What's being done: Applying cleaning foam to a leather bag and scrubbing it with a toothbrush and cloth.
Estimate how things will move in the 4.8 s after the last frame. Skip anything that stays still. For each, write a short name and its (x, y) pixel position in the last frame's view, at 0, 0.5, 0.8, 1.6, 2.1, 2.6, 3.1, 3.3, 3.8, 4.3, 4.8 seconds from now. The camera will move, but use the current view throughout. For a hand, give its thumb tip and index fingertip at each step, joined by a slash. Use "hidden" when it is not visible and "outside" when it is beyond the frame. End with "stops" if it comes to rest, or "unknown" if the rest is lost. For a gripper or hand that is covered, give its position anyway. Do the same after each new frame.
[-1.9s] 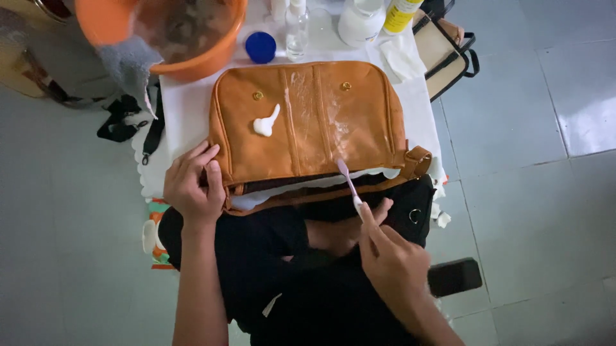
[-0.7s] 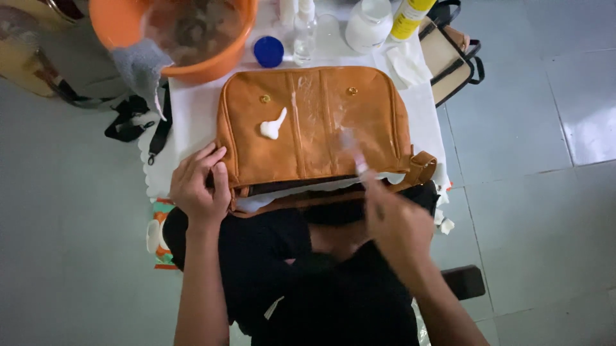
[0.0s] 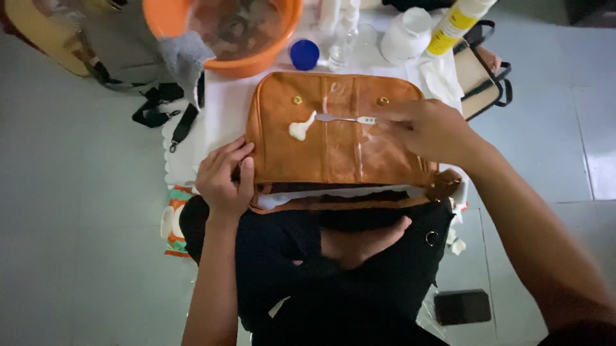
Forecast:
pink and white toothbrush: (357, 119) (365, 116) (368, 95) (366, 89) (374, 100) (374, 165) (399, 151) (407, 97) (402, 135) (402, 84) (423, 127)
right hand: (390, 129)/(374, 117) (386, 123)/(392, 113) (403, 108)/(405, 103) (398, 90)/(387, 85) (407, 101)/(400, 95) (391, 151)/(389, 160) (435, 145)/(418, 143) (433, 99)/(428, 94) (442, 128)/(427, 128) (431, 91)/(425, 81) (450, 129)/(447, 124)

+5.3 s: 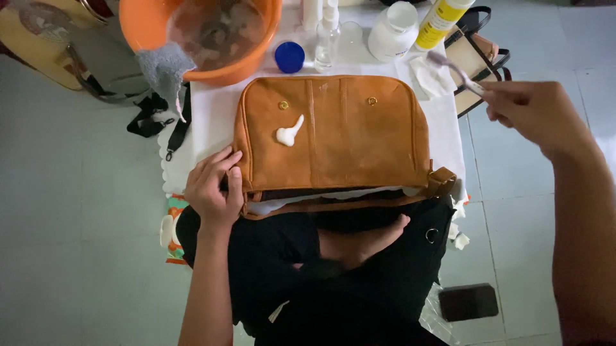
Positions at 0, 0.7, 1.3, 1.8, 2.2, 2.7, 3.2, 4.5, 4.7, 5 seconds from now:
pink and white toothbrush: (467, 82) (337, 123) (334, 98) (338, 154) (336, 145) (331, 93) (327, 151) (320, 133) (318, 121) (316, 120)
right hand: (488, 96)/(487, 97) (376, 126)/(366, 122) (364, 111)/(363, 109) (362, 143)/(358, 146) (366, 142)/(358, 139) (353, 106)/(362, 106) (352, 153)/(349, 154) (353, 162)/(333, 134) (348, 132)/(345, 125) (347, 128)/(332, 122)

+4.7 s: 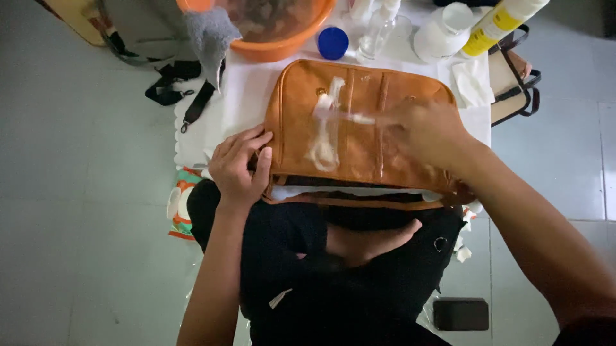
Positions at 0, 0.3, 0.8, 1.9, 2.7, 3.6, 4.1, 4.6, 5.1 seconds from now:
pink and white toothbrush: (353, 117) (351, 115) (343, 120) (343, 145) (336, 143) (356, 104) (353, 108) (326, 134) (331, 90)
right hand: (383, 132)/(380, 125) (382, 128)/(367, 120) (382, 135)/(362, 127) (376, 157)/(341, 147) (371, 154)/(337, 142) (373, 125)/(383, 122) (389, 125)/(389, 126) (370, 137)/(344, 143) (356, 104)/(336, 88)

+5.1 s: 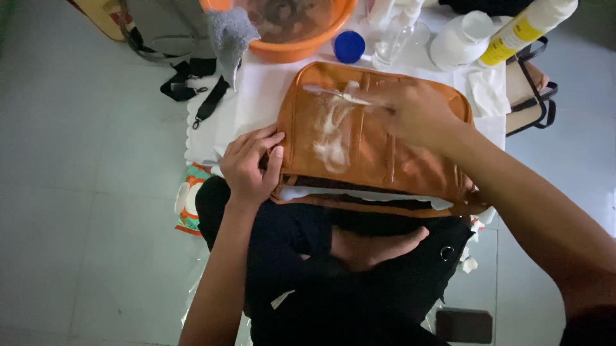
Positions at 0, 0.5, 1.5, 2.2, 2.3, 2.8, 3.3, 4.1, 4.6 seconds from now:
pink and white toothbrush: (345, 96) (338, 141) (375, 153) (353, 142) (351, 124) (334, 140) (346, 143) (353, 158) (333, 151)
right hand: (369, 111)/(350, 94) (375, 141)/(358, 141) (421, 163)/(388, 150) (387, 144)/(373, 140) (383, 133)/(378, 131) (370, 144)/(347, 143) (373, 150)/(363, 145) (400, 155)/(366, 152) (369, 151)/(360, 149)

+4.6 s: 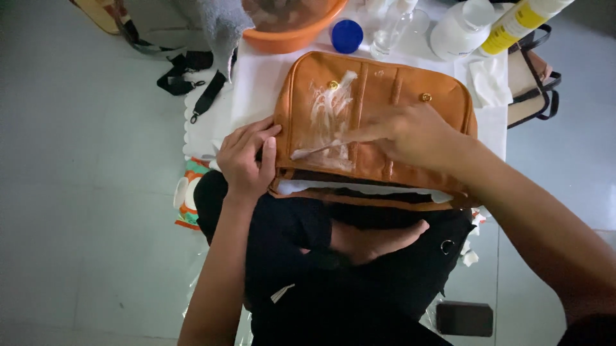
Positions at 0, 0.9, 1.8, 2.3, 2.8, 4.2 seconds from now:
pink and white toothbrush: (332, 144) (325, 155) (323, 147) (342, 102) (386, 89) (343, 140)
right hand: (369, 144)/(360, 142) (370, 153)/(336, 150) (364, 148)/(361, 148) (384, 110)/(386, 117) (421, 115)/(403, 88) (389, 138)/(357, 140)

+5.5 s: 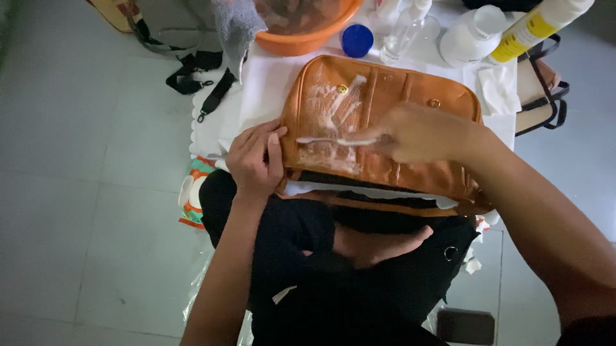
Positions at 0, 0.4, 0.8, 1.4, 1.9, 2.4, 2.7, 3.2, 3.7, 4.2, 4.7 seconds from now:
pink and white toothbrush: (340, 141) (351, 136) (339, 130) (339, 76) (361, 97) (375, 83) (369, 121) (359, 90) (358, 65) (362, 66) (388, 82)
left hand: (274, 133)/(286, 128) (282, 132)/(284, 128) (289, 131)/(277, 109) (282, 130)/(283, 113) (285, 126)/(284, 110) (285, 129)/(285, 113) (284, 129)/(285, 114) (284, 131)/(285, 115) (283, 134)/(284, 116) (286, 130)/(286, 117) (288, 132)/(290, 117)
right hand: (376, 149)/(367, 155) (394, 138)/(374, 135) (374, 119)/(351, 121) (372, 52)/(349, 57) (391, 110)/(398, 102) (401, 88)/(400, 90) (406, 125)/(400, 114) (394, 106)/(394, 99) (385, 85)/(375, 66) (389, 110)/(369, 102) (417, 96)/(418, 91)

